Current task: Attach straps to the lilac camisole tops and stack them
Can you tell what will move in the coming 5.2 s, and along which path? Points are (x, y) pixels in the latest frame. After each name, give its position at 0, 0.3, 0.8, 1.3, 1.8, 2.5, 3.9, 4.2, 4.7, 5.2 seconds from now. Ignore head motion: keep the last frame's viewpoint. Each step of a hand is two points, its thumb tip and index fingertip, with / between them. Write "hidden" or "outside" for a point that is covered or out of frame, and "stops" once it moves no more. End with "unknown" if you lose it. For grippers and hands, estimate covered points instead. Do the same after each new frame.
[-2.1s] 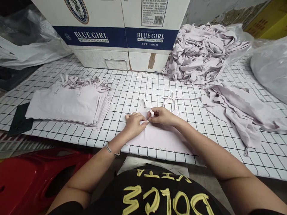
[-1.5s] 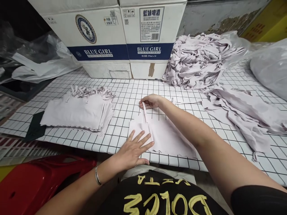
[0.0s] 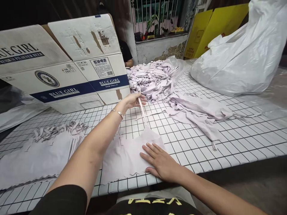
lilac camisole top: (131, 155) (137, 154) (135, 156) (137, 155) (136, 156) (137, 157) (135, 156) (136, 155) (134, 148) (33, 114)
left hand: (142, 93)/(146, 97) (155, 112)/(161, 109) (153, 118)/(160, 115) (146, 146)/(142, 144) (146, 144)/(144, 147) (146, 144)/(144, 147) (156, 184)/(157, 158) (114, 161)/(111, 159) (98, 152)/(95, 148) outside
right hand: (146, 172)/(141, 155) (158, 126)/(153, 126) (155, 130)/(157, 129) (148, 133)/(151, 133) (142, 140)/(147, 140) (143, 141)/(147, 141) (143, 118)/(144, 115) (153, 126)/(162, 126) unknown

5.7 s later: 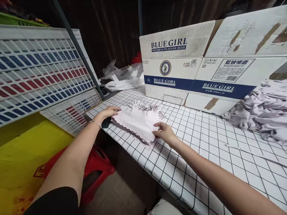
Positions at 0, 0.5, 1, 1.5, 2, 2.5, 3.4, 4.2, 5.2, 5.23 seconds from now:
lilac camisole top: (136, 120) (137, 118) (130, 115) stops
lilac camisole top: hidden hidden hidden outside outside (268, 200) outside (263, 207) outside outside
left hand: (120, 114)/(121, 110) (129, 107)/(127, 104) (180, 110)/(179, 103) outside outside (218, 193)/(227, 201) (260, 146)/(256, 141) (210, 188)/(215, 193) (254, 173)/(242, 165) (254, 171)/(243, 162)
right hand: (154, 132)/(155, 126) (141, 135)/(141, 122) (207, 163)/(204, 146) outside outside outside outside outside outside outside

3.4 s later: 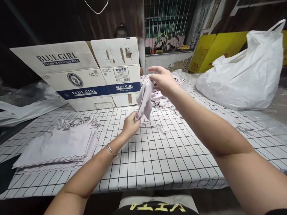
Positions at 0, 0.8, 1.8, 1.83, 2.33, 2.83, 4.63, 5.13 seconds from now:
lilac camisole top: (145, 100) (154, 150) (155, 152) (155, 152) (154, 151) (152, 152) (202, 180) (199, 190)
left hand: (140, 118)/(139, 116) (130, 162)/(135, 162) (138, 137)/(137, 134) (137, 135)/(136, 133) (134, 154)/(135, 151) (144, 149)/(147, 144) (156, 162)/(150, 150) unknown
right hand: (149, 77)/(149, 72) (181, 156)/(181, 155) (164, 145)/(163, 134) (164, 142)/(164, 133) (169, 165)/(168, 155) (161, 171)/(157, 144) unknown

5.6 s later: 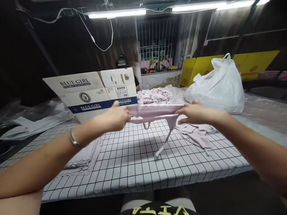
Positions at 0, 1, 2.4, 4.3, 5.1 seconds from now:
lilac camisole top: (155, 112) (152, 123) (144, 133) (154, 156) (154, 159)
left hand: (125, 121)/(127, 125) (131, 116)/(131, 117) (166, 132)/(163, 136) unknown
right hand: (177, 123)/(176, 119) (177, 114)/(180, 113) (129, 164)/(124, 160) (179, 155)/(175, 156) (148, 174)/(142, 159)

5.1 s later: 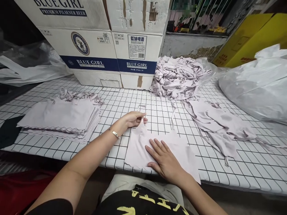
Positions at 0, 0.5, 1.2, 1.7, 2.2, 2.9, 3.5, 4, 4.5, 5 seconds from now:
lilac camisole top: (161, 152) (162, 152) (163, 154) (156, 151) (154, 153) (151, 153) (150, 153) (151, 155) (154, 153) (153, 151)
left hand: (145, 116)/(143, 116) (141, 97)/(142, 94) (150, 107)/(159, 102) (130, 139)/(133, 132) (145, 140)/(145, 140) (145, 140)/(145, 142) (145, 140)/(145, 142) (146, 141)/(144, 143) (141, 167)/(144, 150) (147, 183)/(157, 160)
right hand: (149, 165)/(145, 147) (150, 165)/(145, 147) (152, 111)/(154, 113) (154, 116)/(155, 115) (151, 126)/(153, 124) (145, 139)/(150, 135) (145, 138)/(150, 135) (146, 140)/(151, 138) (142, 121)/(140, 118) (179, 145)/(181, 147)

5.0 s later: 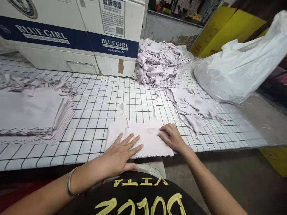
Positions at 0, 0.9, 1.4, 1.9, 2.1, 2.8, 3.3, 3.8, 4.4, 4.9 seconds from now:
lilac camisole top: (140, 138) (141, 135) (145, 144) (147, 145) (145, 143) (142, 140) stops
left hand: (136, 168)/(143, 146) (169, 168)/(173, 145) (166, 114)/(170, 115) (170, 113)/(172, 113) (164, 113)/(163, 117) (155, 131)/(153, 133) (156, 131)/(153, 133) (155, 131)/(153, 133) (154, 131)/(153, 133) (153, 139)/(153, 133)
right hand: (162, 130)/(164, 131) (160, 84)/(161, 82) (176, 133)/(172, 133) (165, 141)/(164, 140) (167, 137)/(164, 135) (157, 128)/(161, 123) (155, 130)/(160, 125) (157, 129)/(162, 125) (155, 131)/(161, 126) (155, 124)/(155, 124)

